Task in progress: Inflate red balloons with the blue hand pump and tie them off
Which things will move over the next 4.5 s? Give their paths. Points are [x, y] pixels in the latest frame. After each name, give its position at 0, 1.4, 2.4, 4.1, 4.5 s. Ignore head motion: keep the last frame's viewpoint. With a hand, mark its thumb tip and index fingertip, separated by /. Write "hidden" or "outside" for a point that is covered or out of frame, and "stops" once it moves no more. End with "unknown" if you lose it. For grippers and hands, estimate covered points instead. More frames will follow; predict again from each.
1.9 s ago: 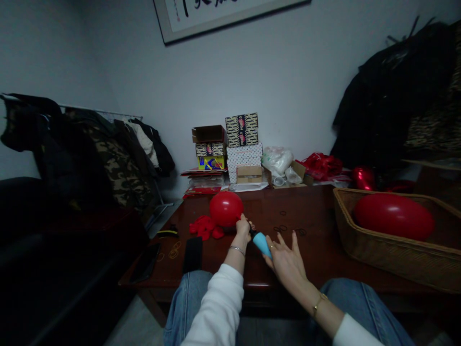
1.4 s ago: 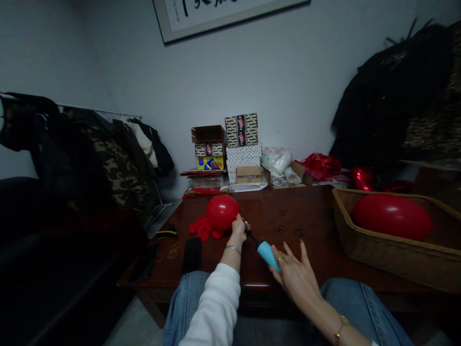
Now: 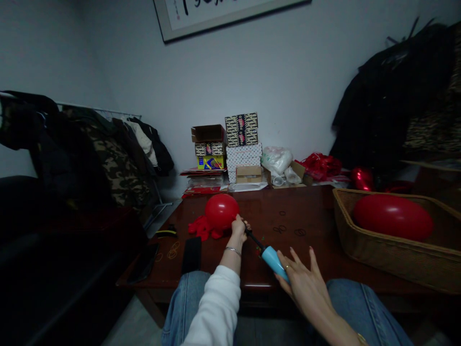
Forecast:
blue hand pump: [274, 260] [279, 265] [270, 255] [276, 259] [262, 243]
right hand: [279, 271]/[277, 253] [284, 277]/[281, 258] [275, 264]/[274, 248] [282, 267]/[279, 251] [265, 248]/[265, 236]

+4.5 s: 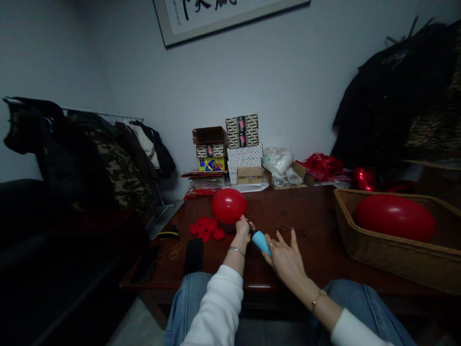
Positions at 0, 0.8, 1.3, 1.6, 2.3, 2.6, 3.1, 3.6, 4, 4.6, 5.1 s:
round red balloon: [228, 206] [225, 209] [231, 211] [228, 214] [231, 210] [232, 209] [228, 213] stops
blue hand pump: [263, 244] [279, 261] [265, 246] [267, 248] [276, 257] [266, 246] [268, 249] [277, 261] [273, 256] [268, 253] [280, 260]
right hand: [266, 249]/[266, 236] [285, 270]/[283, 254] [268, 252]/[269, 239] [270, 255]/[271, 242] [280, 264]/[278, 249] [268, 252]/[270, 238] [271, 256]/[272, 243] [283, 270]/[280, 254] [277, 263]/[276, 248] [273, 260]/[272, 246] [285, 269]/[283, 253]

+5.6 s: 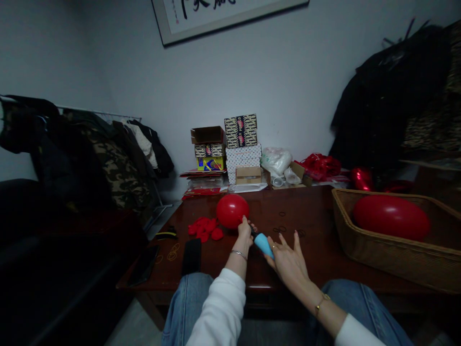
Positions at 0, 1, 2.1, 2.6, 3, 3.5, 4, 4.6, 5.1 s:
round red balloon: [233, 210] [225, 211] [225, 212] [230, 209] [222, 208] [227, 209] [219, 211] [222, 213] [222, 213]
blue hand pump: [265, 246] [271, 253] [275, 257] [262, 243] [274, 259] [265, 246] [266, 251] [269, 254] [260, 244]
left hand: [244, 215]/[249, 222] [240, 214]/[245, 220] [239, 214]/[242, 218] [242, 214]/[246, 219] [235, 213]/[239, 217] [241, 215]/[245, 219] [235, 214]/[239, 218] stops
right hand: [268, 253]/[269, 240] [275, 260]/[274, 246] [279, 263]/[277, 249] [265, 249]/[266, 237] [279, 268]/[277, 252] [267, 252]/[268, 239] [269, 259]/[269, 244] [273, 260]/[271, 246] [262, 250]/[263, 236]

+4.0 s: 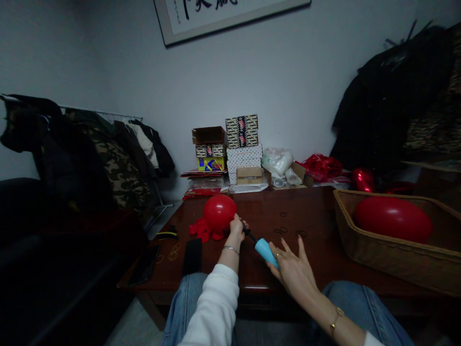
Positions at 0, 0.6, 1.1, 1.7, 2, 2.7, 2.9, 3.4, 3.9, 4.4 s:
round red balloon: [220, 211] [223, 214] [223, 213] [216, 215] [226, 208] [220, 207] [216, 216] [230, 214] [221, 208] [223, 212]
blue hand pump: [267, 252] [270, 255] [261, 244] [274, 259] [262, 246] [272, 260] [274, 262] [261, 247] [269, 259] [272, 257]
right hand: [270, 260]/[269, 244] [273, 261]/[272, 247] [263, 251]/[264, 237] [279, 266]/[277, 252] [265, 251]/[265, 239] [278, 269]/[275, 254] [280, 272]/[277, 256] [264, 252]/[264, 240] [275, 269]/[273, 253] [276, 265]/[274, 250]

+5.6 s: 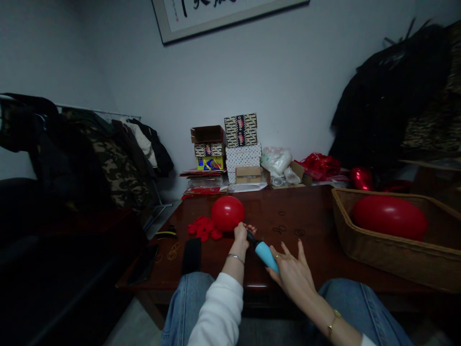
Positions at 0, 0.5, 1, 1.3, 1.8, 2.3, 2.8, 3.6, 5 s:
round red balloon: [228, 212] [225, 217] [222, 216] [229, 216] [229, 217] [234, 216] [249, 220] [244, 234] [237, 237]
blue hand pump: [267, 256] [275, 260] [290, 248] [296, 238] [298, 237] [290, 240] stops
left hand: [245, 222]/[245, 223] [239, 221]/[240, 222] [237, 220]/[238, 223] [238, 222]/[239, 226] [239, 225]/[239, 229] [242, 226]/[242, 235] [248, 240]/[244, 252] [240, 236]/[247, 223] [234, 234]/[236, 224]
right hand: [272, 264]/[270, 249] [279, 269]/[277, 253] [293, 255]/[295, 243] [300, 246]/[305, 235] [301, 245]/[307, 234] [262, 239]/[266, 216] [243, 246]/[243, 219] [241, 242]/[248, 210] [245, 249]/[245, 219]

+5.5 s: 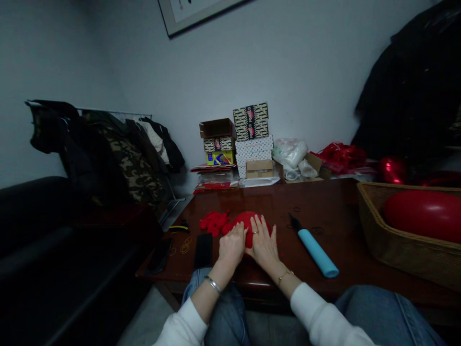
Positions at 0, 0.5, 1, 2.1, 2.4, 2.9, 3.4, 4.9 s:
round red balloon: [247, 233] [247, 236] [245, 237] [241, 240] [241, 238] [240, 240] [242, 240] [247, 233]
left hand: [244, 232]/[241, 224] [243, 232]/[245, 221] [241, 232]/[238, 223] [243, 235]/[243, 222] [238, 229]/[238, 218] [239, 232]/[239, 221] [244, 230]/[246, 220] [251, 226]/[249, 219]
right hand: [247, 244]/[251, 219] [255, 247]/[254, 215] [241, 248]/[250, 220] [243, 252]/[242, 221] [246, 254]/[247, 221] [237, 251]/[242, 221] [243, 252]/[251, 214] [278, 251]/[273, 249]

